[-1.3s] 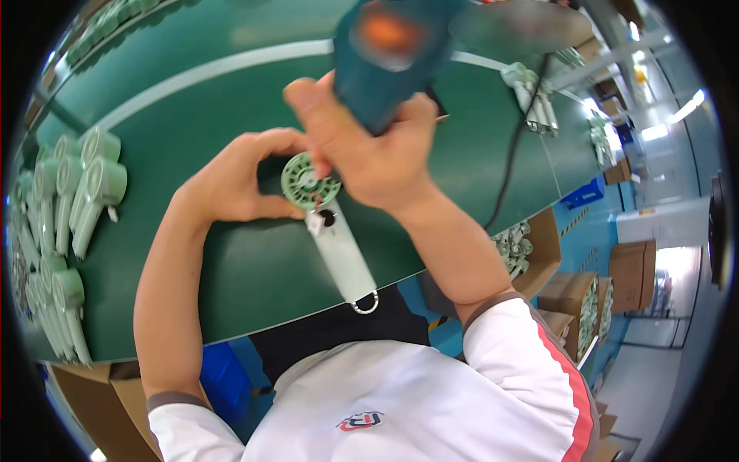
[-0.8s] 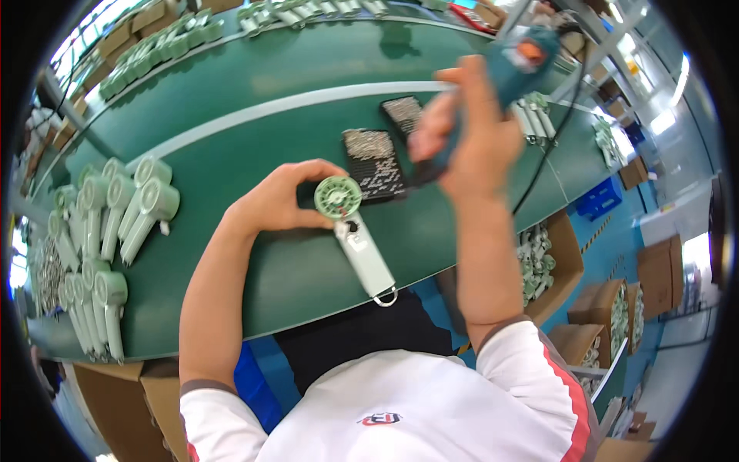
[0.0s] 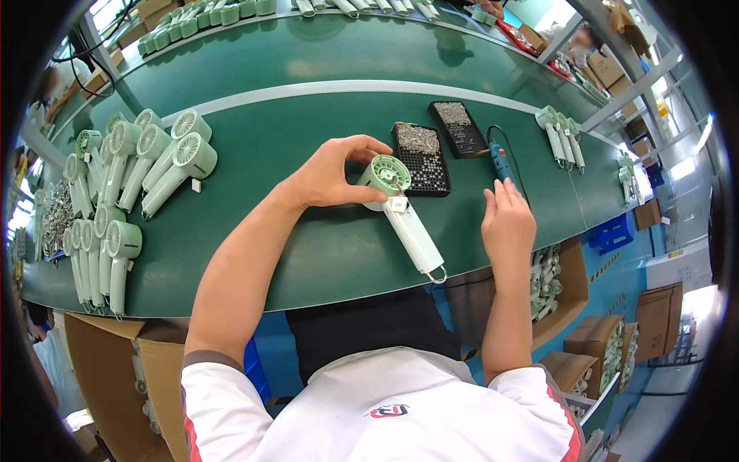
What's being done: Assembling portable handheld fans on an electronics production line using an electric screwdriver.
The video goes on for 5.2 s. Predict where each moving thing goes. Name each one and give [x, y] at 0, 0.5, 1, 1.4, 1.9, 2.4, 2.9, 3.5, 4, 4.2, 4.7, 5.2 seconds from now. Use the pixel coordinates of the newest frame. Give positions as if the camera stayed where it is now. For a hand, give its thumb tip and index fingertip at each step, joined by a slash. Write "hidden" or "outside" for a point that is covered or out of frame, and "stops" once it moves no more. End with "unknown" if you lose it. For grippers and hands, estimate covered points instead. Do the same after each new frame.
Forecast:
mint green and white handheld fan: [403, 216] [413, 186] [424, 178] [422, 180] [390, 203] [393, 201] [558, 129] [542, 129] stops
mint green and white handheld fan: [120, 262] [120, 262] [120, 262] [120, 262] [120, 262] [120, 262] [120, 262] [120, 262] [118, 260] [122, 261] [180, 237] [331, 181]
left hand: [380, 199]/[390, 153] [368, 160]/[381, 129] [371, 159]/[380, 119] [367, 174]/[371, 126] [370, 184]/[374, 121] [363, 181]/[368, 125] [366, 181]/[370, 119] [379, 175]/[381, 155] [130, 256]/[114, 245] [130, 272]/[116, 264] [195, 247]/[185, 242] [357, 189]/[326, 192]
right hand: [484, 194]/[505, 173] [433, 225]/[444, 189] [447, 214]/[458, 180] [445, 222]/[459, 188] [394, 261]/[392, 242] [405, 257]/[406, 238] [549, 162]/[562, 148] [543, 145]/[552, 138] [557, 151]/[561, 143] [532, 168]/[532, 159] [370, 265]/[359, 254] [336, 264]/[343, 220]

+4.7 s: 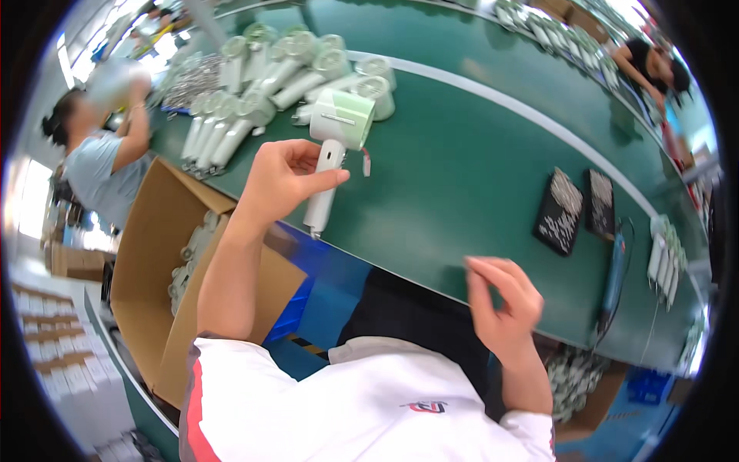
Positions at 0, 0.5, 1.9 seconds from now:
teal electric screwdriver: [613, 281] [613, 281] [665, 276]
mint green and white handheld fan: [331, 156] [488, 187] [515, 184]
left hand: [339, 172]/[329, 164] [505, 206]/[475, 193] [521, 196]/[506, 204]
right hand: [480, 275]/[479, 261] [451, 258]/[478, 225] [689, 262]/[680, 242]

